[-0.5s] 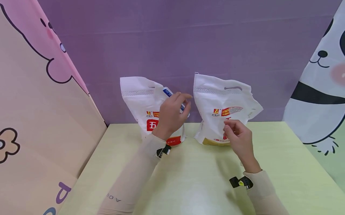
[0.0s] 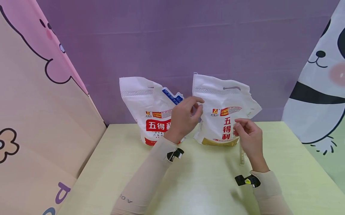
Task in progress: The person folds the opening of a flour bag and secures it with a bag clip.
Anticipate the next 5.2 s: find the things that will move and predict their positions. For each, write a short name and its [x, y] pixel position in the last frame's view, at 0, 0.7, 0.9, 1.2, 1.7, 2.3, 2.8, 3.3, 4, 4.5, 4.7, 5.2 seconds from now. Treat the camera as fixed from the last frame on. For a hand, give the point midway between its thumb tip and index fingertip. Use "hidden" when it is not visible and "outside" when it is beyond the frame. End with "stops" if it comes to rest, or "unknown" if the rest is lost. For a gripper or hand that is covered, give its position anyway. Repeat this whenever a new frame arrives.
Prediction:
left hand: [197, 104] [205, 105] [208, 103] [214, 102] [222, 102] [228, 97] [234, 90] [238, 88] [238, 88] [234, 89] stops
right hand: [229, 121] [246, 115] [248, 113] [249, 111] [250, 109] [252, 110] [249, 110] stops

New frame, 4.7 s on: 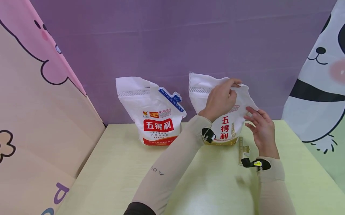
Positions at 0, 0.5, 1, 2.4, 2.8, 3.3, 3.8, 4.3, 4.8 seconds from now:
left hand: [231, 87] [230, 86] [231, 88] [227, 90] [224, 91] [224, 90] [228, 93] [243, 99] [260, 103]

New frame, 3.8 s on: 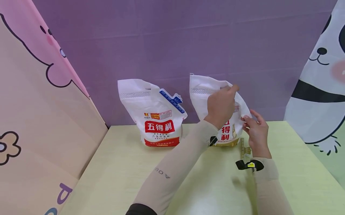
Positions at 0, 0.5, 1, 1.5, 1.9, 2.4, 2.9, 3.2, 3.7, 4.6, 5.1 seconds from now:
left hand: [228, 94] [243, 100] [260, 104] [255, 103] [247, 100] [236, 97] [230, 96] [228, 94] [225, 93] stops
right hand: [241, 112] [241, 112] [242, 112] [249, 108] [245, 107] [242, 108] [239, 110] [240, 111] [240, 111] [240, 111] [243, 114]

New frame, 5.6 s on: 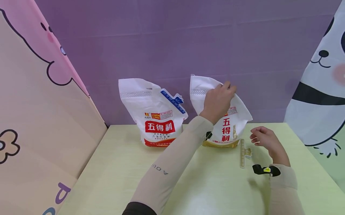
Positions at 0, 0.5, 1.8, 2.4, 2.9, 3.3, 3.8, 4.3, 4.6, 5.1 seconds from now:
gold bag clip: [244, 153] [244, 153] [246, 152] [252, 143] [260, 130] [268, 120] [268, 116] [266, 115] [263, 115] [259, 111]
right hand: [244, 130] [243, 142] [243, 150] [249, 139] [257, 128] [266, 122] [267, 118] [265, 116] [263, 115] [260, 111]

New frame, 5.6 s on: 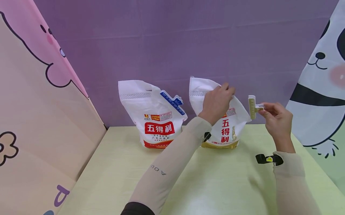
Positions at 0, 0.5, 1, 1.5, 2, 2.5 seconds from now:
gold bag clip: [253, 107] [249, 107] [246, 107] [245, 107] [242, 107] hidden
right hand: [253, 107] [250, 106] [246, 105] [245, 104] [241, 104] unknown

